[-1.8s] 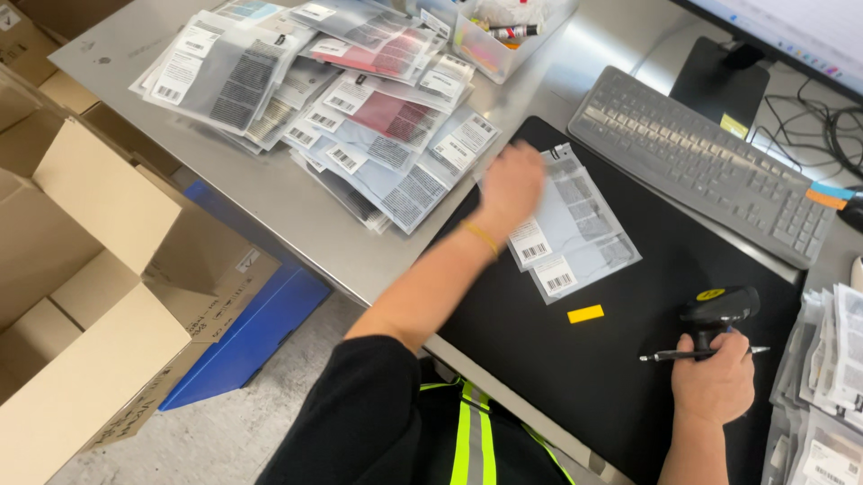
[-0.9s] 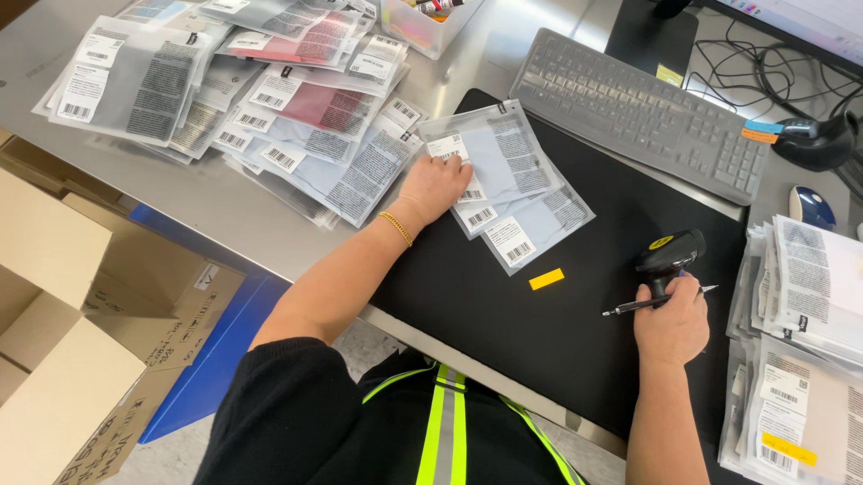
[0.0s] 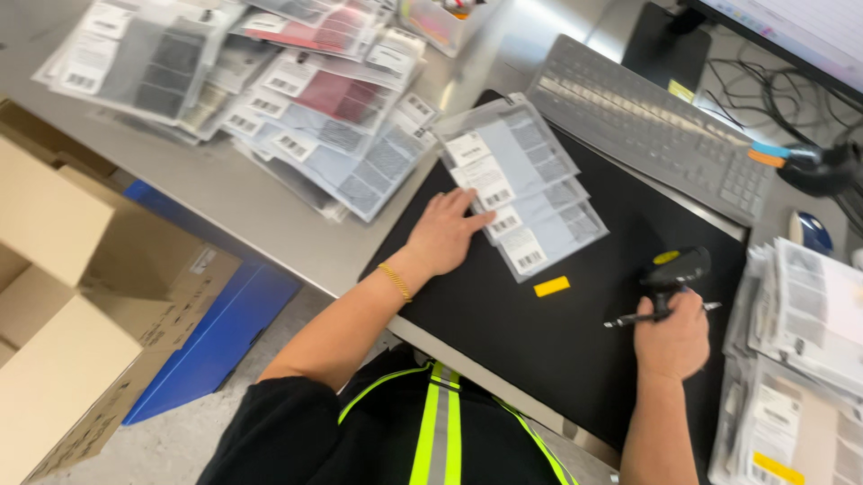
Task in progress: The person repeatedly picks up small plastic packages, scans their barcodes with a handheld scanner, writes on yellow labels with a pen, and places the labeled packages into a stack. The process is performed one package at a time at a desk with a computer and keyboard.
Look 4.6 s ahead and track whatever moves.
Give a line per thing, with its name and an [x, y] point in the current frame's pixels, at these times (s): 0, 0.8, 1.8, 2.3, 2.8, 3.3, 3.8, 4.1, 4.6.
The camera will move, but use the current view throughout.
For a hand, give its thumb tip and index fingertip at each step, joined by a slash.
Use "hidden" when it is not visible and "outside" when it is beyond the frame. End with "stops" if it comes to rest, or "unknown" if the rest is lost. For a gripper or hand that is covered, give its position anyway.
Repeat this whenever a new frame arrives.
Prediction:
black handheld barcode scanner: [672, 275] [677, 265] [667, 281] [671, 282] [669, 277] [663, 272] [565, 270] [600, 271] [609, 270]
black pen: [661, 315] [664, 306] [648, 321] [652, 325] [653, 318] [657, 312] [610, 303] [643, 315] [652, 319]
light blue plastic package: [553, 238] [553, 238] [553, 238] [553, 238] [553, 238] [560, 250] [577, 237] [577, 237] hidden
light blue plastic package: [534, 206] [534, 206] [534, 206] [534, 206] [534, 206] [548, 229] [546, 225] [546, 225] hidden
light blue plastic package: [510, 152] [510, 152] [510, 152] [510, 152] [510, 152] [510, 152] [510, 152] [530, 172] [532, 207]
light blue plastic package: [348, 162] [347, 157] [456, 143] [459, 136] stops
left hand: [467, 233]/[494, 214] [314, 183]/[324, 151] [490, 182]/[488, 179] [499, 281]/[516, 252] [503, 288]/[510, 252] [512, 322]/[515, 272] [510, 313]/[511, 275] [507, 248]/[503, 219] [507, 313]/[511, 288]
right hand: [646, 302]/[676, 305] [647, 297]/[672, 306] [643, 309]/[674, 304] [645, 306]/[677, 306] [641, 305]/[671, 304] [639, 294]/[667, 304] [577, 285]/[595, 290] [612, 290]/[626, 297] [617, 295]/[634, 301]

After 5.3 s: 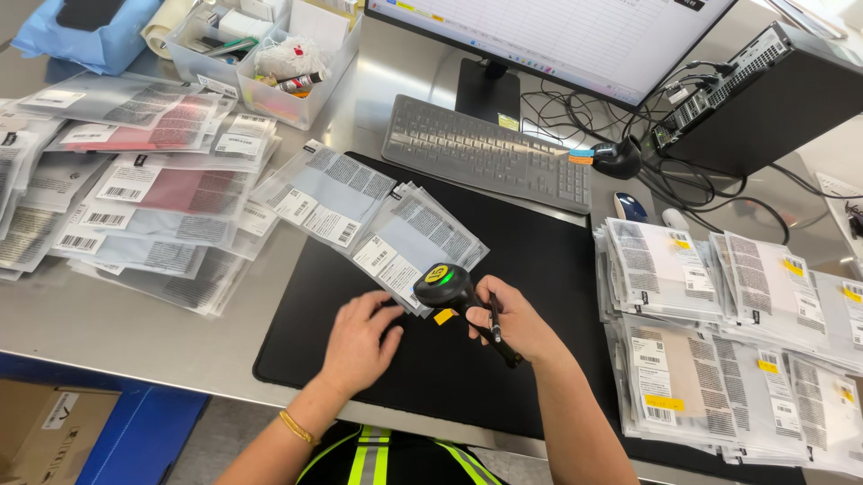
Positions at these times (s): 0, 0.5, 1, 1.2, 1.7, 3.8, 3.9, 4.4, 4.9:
black handheld barcode scanner: [454, 295] [469, 291] [486, 289] [499, 281] [460, 295] hidden [574, 268] [568, 260] [563, 254]
black pen: [495, 319] [509, 320] [528, 328] [538, 315] [514, 325] hidden [563, 307] [566, 294] [562, 289]
light blue plastic package: [325, 195] [326, 188] [337, 184] [394, 239] [398, 256] [398, 256] [398, 256] hidden hidden
light blue plastic package: [156, 225] [156, 225] [156, 225] [156, 225] [156, 225] [220, 225] [265, 208] [385, 240] [402, 265]
light blue plastic package: [132, 252] [132, 252] [132, 252] [132, 252] [132, 252] [132, 252] [132, 252] [132, 252] [126, 218]
left hand: [395, 326]/[394, 304] [372, 255]/[353, 213] [364, 221]/[364, 213] [416, 277]/[413, 257] [404, 370]/[405, 331] [220, 224]/[218, 218] [256, 200]/[253, 198] [441, 270]/[442, 267] [130, 236]/[124, 224]
right hand: [467, 308]/[489, 307] [479, 308]/[497, 308] [500, 307]/[517, 306] [510, 300]/[523, 301] [481, 316]/[497, 309] unknown

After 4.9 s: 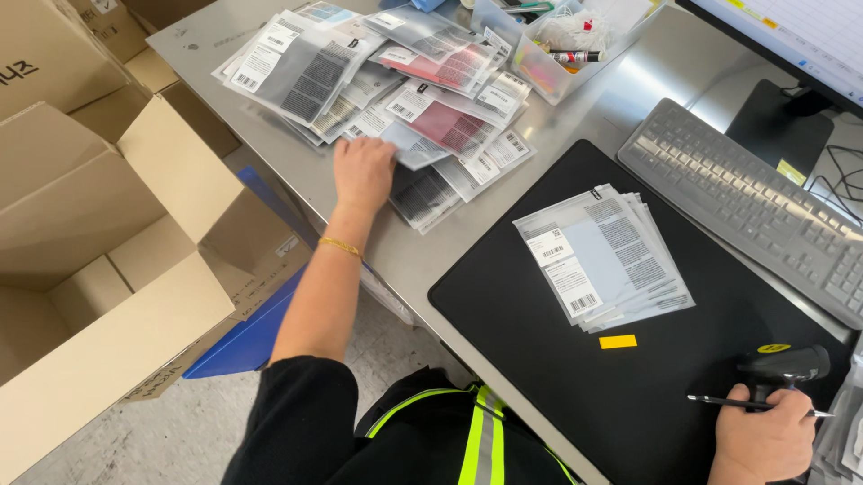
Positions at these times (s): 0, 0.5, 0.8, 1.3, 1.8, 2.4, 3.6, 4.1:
black handheld barcode scanner: [781, 369] [767, 372] [770, 378] [672, 314] [647, 301] [648, 344] [755, 353] [783, 385]
black pen: [755, 406] [739, 406] [740, 416] [747, 381] [703, 364] [699, 415] [732, 384] [659, 345]
light blue plastic package: [402, 140] [536, 167] [559, 225] [560, 232] [560, 232] [555, 212] [554, 224] [548, 219]
left hand: [394, 154]/[395, 144] [593, 189]/[593, 188] [608, 270]/[616, 258] [510, 332]/[521, 311] [511, 331]/[523, 307] [523, 292]/[541, 254] [518, 295]/[534, 273] [529, 296]/[551, 264]
right hand: [740, 406]/[763, 417] [731, 396]/[755, 413] [728, 400]/[759, 415] [693, 342]/[712, 352] [660, 334]/[680, 338] [664, 377]/[681, 384] [708, 370]/[751, 386] [648, 328]/[675, 336]

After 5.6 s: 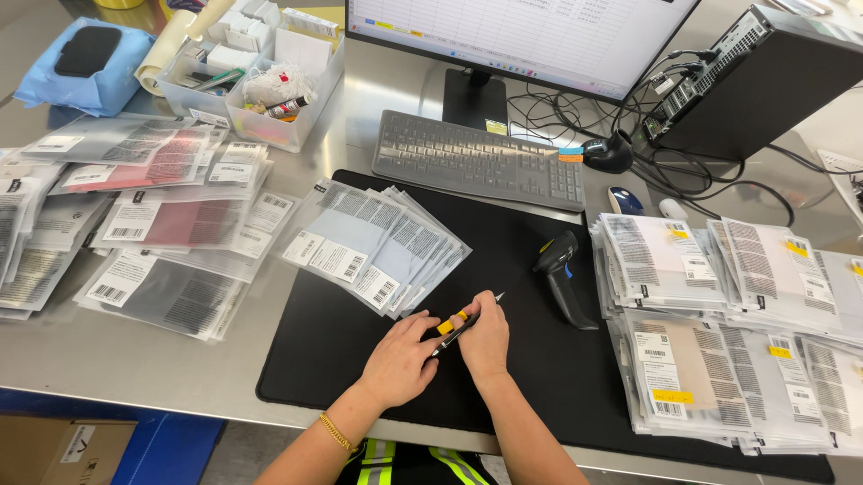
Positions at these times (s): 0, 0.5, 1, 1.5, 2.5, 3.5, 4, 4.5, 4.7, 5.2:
black pen: [465, 326] [473, 328] [476, 328] [535, 328] [511, 315] [514, 325] [518, 318] stops
left hand: [433, 361]/[444, 336] [440, 360]/[454, 335] [442, 358]/[458, 334] [446, 359]/[463, 332] [442, 356]/[457, 327] stops
right hand: [455, 318]/[474, 310] [465, 314]/[479, 311] [470, 314]/[483, 314] [501, 300]/[482, 305] [470, 312]/[476, 317] [476, 305]/[476, 304] [472, 313]/[477, 316] stops

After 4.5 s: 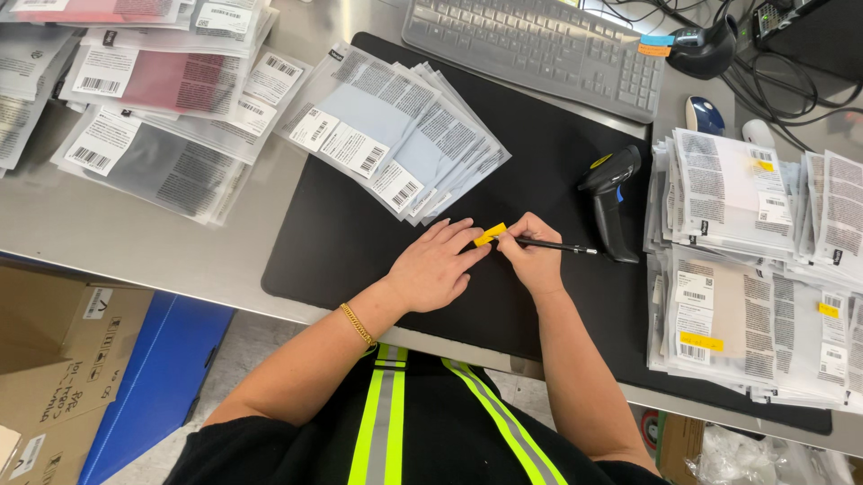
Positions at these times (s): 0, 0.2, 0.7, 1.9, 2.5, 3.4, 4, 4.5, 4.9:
black pen: [547, 244] [548, 245] [549, 246] [525, 253] [495, 184] [423, 105] [504, 156] [562, 192] [562, 192]
yellow sticky label: hidden hidden hidden [488, 235] [433, 170] [362, 157] [374, 147] [380, 152] [392, 191]
light blue plastic package: [359, 113] [359, 113] [359, 113] [359, 113] [359, 113] [352, 126] [376, 119] [404, 104] [426, 151]
left hand: [464, 279]/[486, 247] [464, 279]/[486, 248] [464, 280]/[485, 250] [463, 280]/[483, 251] [444, 274]/[459, 252] [357, 202]/[338, 175] [364, 160]/[351, 150] [384, 147]/[373, 126] [406, 167]/[402, 147]
right hand: [503, 235]/[509, 239] [504, 235]/[510, 240] [507, 234]/[513, 239] [505, 225]/[513, 229] [453, 157]/[483, 153] [425, 106]/[447, 89] [447, 83]/[454, 100] [456, 143]/[463, 103] [448, 177]/[458, 137]

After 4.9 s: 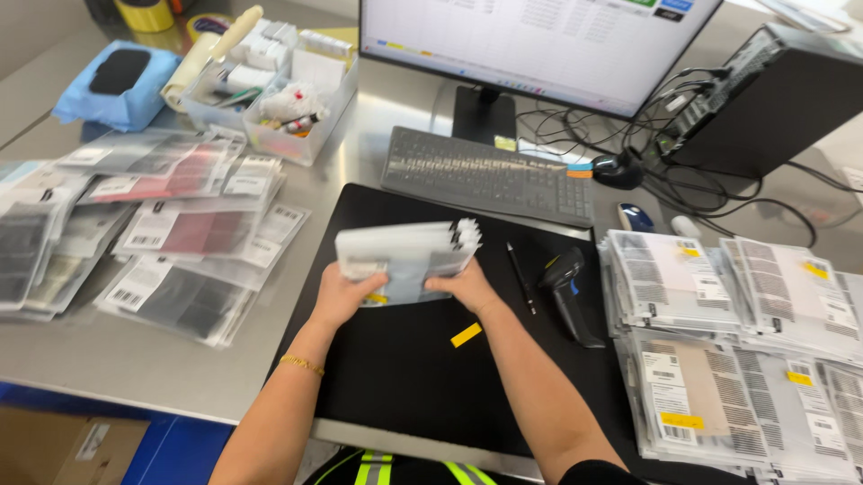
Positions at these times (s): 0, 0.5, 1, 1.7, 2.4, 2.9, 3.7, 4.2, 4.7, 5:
yellow sticky label: [376, 298] [389, 318] [371, 330] [374, 338] [375, 337] [374, 337] [373, 336] [407, 318] hidden hidden
light blue plastic package: [402, 263] [408, 275] [390, 300] [394, 307] [395, 308] [393, 307] [392, 306] [432, 276] [464, 302] [449, 309]
left hand: [387, 277]/[382, 261] [387, 312]/[386, 289] [370, 330]/[365, 309] [371, 338]/[365, 319] [371, 336]/[367, 319] [371, 336]/[366, 320] [370, 336]/[365, 319] [402, 318]/[400, 289] [462, 342]/[442, 277] [437, 328]/[437, 300]
right hand: [424, 282]/[429, 248] [436, 277]/[434, 260] [545, 311]/[577, 291] [562, 331]/[591, 309] [563, 331]/[590, 310] [563, 331]/[590, 309] [561, 332]/[589, 310] [477, 299]/[481, 263] [497, 293]/[485, 273] [499, 296]/[482, 270]

